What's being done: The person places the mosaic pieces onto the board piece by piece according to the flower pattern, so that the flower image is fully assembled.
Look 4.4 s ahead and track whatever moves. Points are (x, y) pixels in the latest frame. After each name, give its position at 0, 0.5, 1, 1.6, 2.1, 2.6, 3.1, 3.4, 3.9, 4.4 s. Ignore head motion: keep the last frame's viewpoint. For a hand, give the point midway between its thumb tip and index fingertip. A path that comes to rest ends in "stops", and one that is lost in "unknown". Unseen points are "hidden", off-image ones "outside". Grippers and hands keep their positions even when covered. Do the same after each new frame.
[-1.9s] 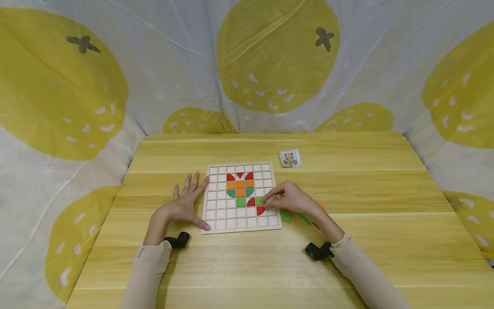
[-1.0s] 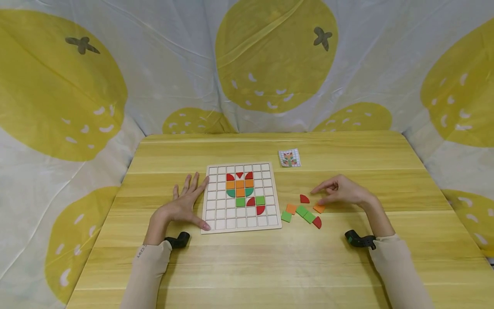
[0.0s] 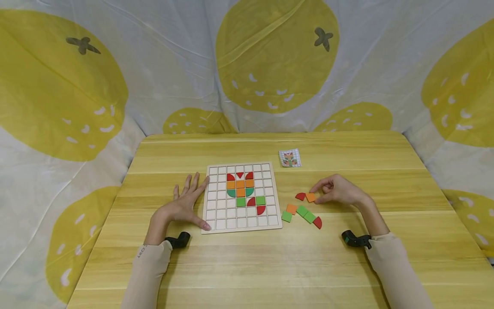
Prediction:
orange square tile: (311, 197) (281, 196) (255, 210) (252, 210) stops
right hand: (309, 199) (278, 198) (253, 213) (249, 212) (246, 213) (246, 213) (246, 213) (260, 202) (297, 209) (298, 206)

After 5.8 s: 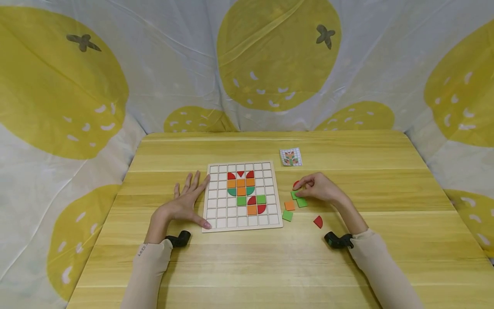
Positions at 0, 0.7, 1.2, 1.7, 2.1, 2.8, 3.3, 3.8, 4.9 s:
green square tile: (296, 195) (296, 190) (276, 189) (242, 212) stops
right hand: (291, 194) (292, 193) (271, 193) (237, 216) (238, 215) (237, 213) (237, 213) (262, 200) (299, 201)

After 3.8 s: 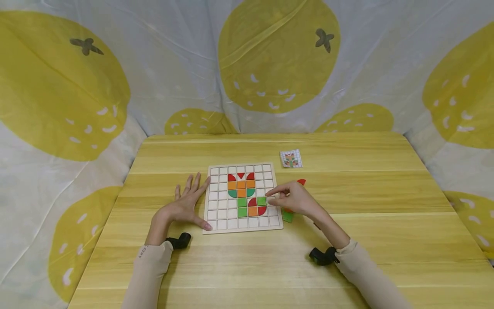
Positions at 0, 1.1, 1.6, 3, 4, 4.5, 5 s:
green square tile: hidden (300, 203) (296, 201) (246, 222) stops
right hand: (262, 201) (299, 202) (293, 202) (242, 226) (238, 224) (238, 224) (248, 209)

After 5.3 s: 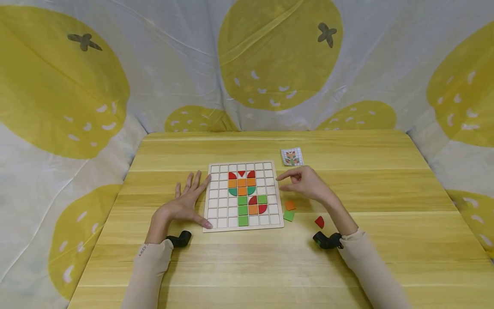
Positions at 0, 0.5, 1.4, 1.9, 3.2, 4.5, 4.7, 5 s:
red quarter-circle tile: (302, 181) (302, 181) (300, 180) (271, 184) (234, 201) stops
right hand: (274, 186) (298, 179) (296, 183) (266, 187) (229, 204) (227, 204) (236, 198) (261, 191)

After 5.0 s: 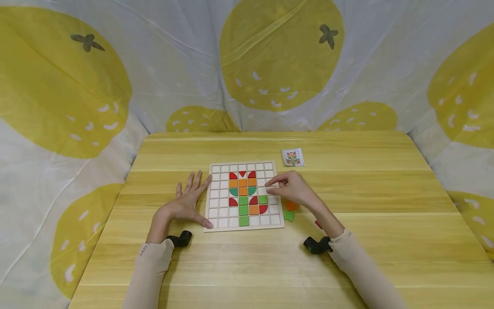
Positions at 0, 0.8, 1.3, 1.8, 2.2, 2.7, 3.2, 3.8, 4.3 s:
orange square tile: (291, 206) (290, 199) (288, 196) (270, 195) (240, 207) (235, 211) stops
right hand: (262, 191) (286, 201) (286, 199) (267, 197) (237, 209) (231, 214) (228, 213) (248, 202) (281, 206)

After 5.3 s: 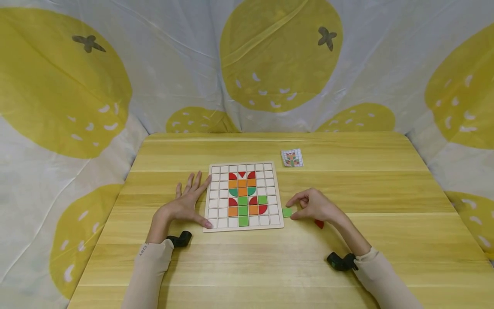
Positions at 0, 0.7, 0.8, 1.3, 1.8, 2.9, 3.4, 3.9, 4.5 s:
green square tile: (287, 212) (270, 199) (260, 198) (228, 203) (223, 202) stops
red quarter-circle tile: (320, 224) (320, 224) (320, 224) (320, 224) (320, 224) (320, 224) (320, 224) (320, 224) (303, 219)
right hand: (285, 214) (268, 201) (257, 201) (224, 204) (220, 204) (248, 199) (298, 204) (316, 222) (303, 222)

